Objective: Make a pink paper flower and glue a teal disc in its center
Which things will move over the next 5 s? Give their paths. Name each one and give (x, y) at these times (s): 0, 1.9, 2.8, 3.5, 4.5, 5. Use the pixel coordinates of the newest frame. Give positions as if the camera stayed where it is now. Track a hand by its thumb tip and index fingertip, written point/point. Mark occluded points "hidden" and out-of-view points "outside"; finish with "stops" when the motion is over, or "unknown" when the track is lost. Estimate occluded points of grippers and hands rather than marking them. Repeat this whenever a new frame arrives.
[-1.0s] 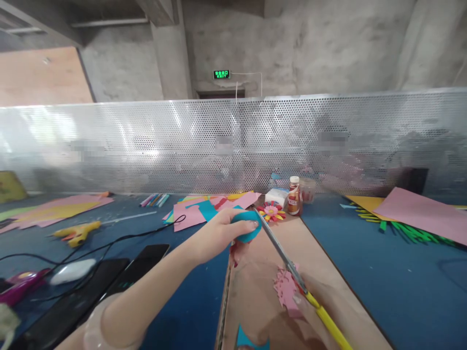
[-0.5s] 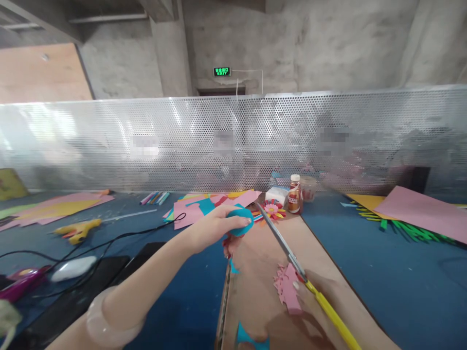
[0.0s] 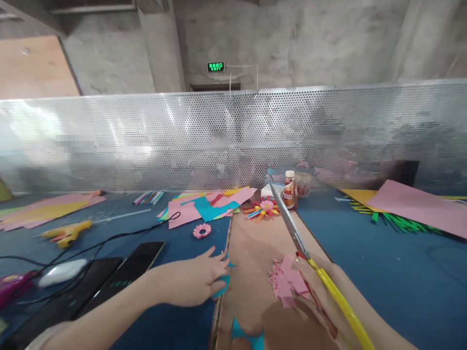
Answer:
scissors with yellow and red handles: (308, 259) (307, 254) (307, 254) (307, 254) (318, 245) (301, 225)
teal paper disc: (222, 286) (178, 217) (199, 231) (203, 240) (206, 231) (229, 246)
pink paper flower ring: (201, 230) (194, 229) (189, 233) (196, 243) hidden hidden
left hand: (221, 282)/(227, 292) (180, 216)/(186, 212) (198, 219)/(209, 221) (204, 227)/(213, 229) (213, 228)/(212, 230) (234, 244)/(232, 248)
right hand: (301, 268)/(296, 271) (208, 226)/(215, 225) (206, 220)/(207, 213) (300, 239)/(307, 247) (335, 252)/(342, 256) (309, 239)/(316, 225)

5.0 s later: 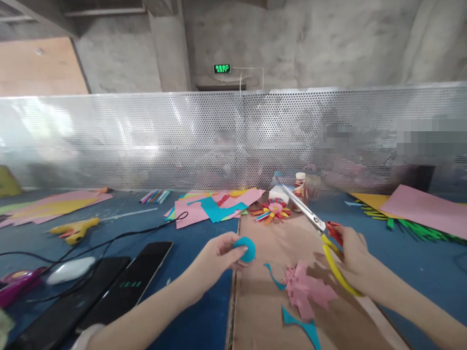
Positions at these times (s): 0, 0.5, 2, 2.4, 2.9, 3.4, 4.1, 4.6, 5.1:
scissors with yellow and red handles: (323, 230) (334, 260) hidden (351, 282) (351, 283) (351, 284) (356, 290) hidden hidden
teal paper disc: (244, 250) (269, 216) (286, 222) (286, 221) (288, 223) (285, 221) (275, 221) (269, 220) (265, 216)
left hand: (249, 248)/(247, 252) (273, 216)/(272, 220) (285, 218)/(288, 234) (287, 218)/(290, 232) (288, 220)/(291, 233) (287, 218)/(287, 230) (276, 214)/(275, 224) (268, 210)/(266, 218) (266, 206)/(264, 211)
right hand: (324, 245)/(331, 230) (310, 266)/(308, 250) unknown

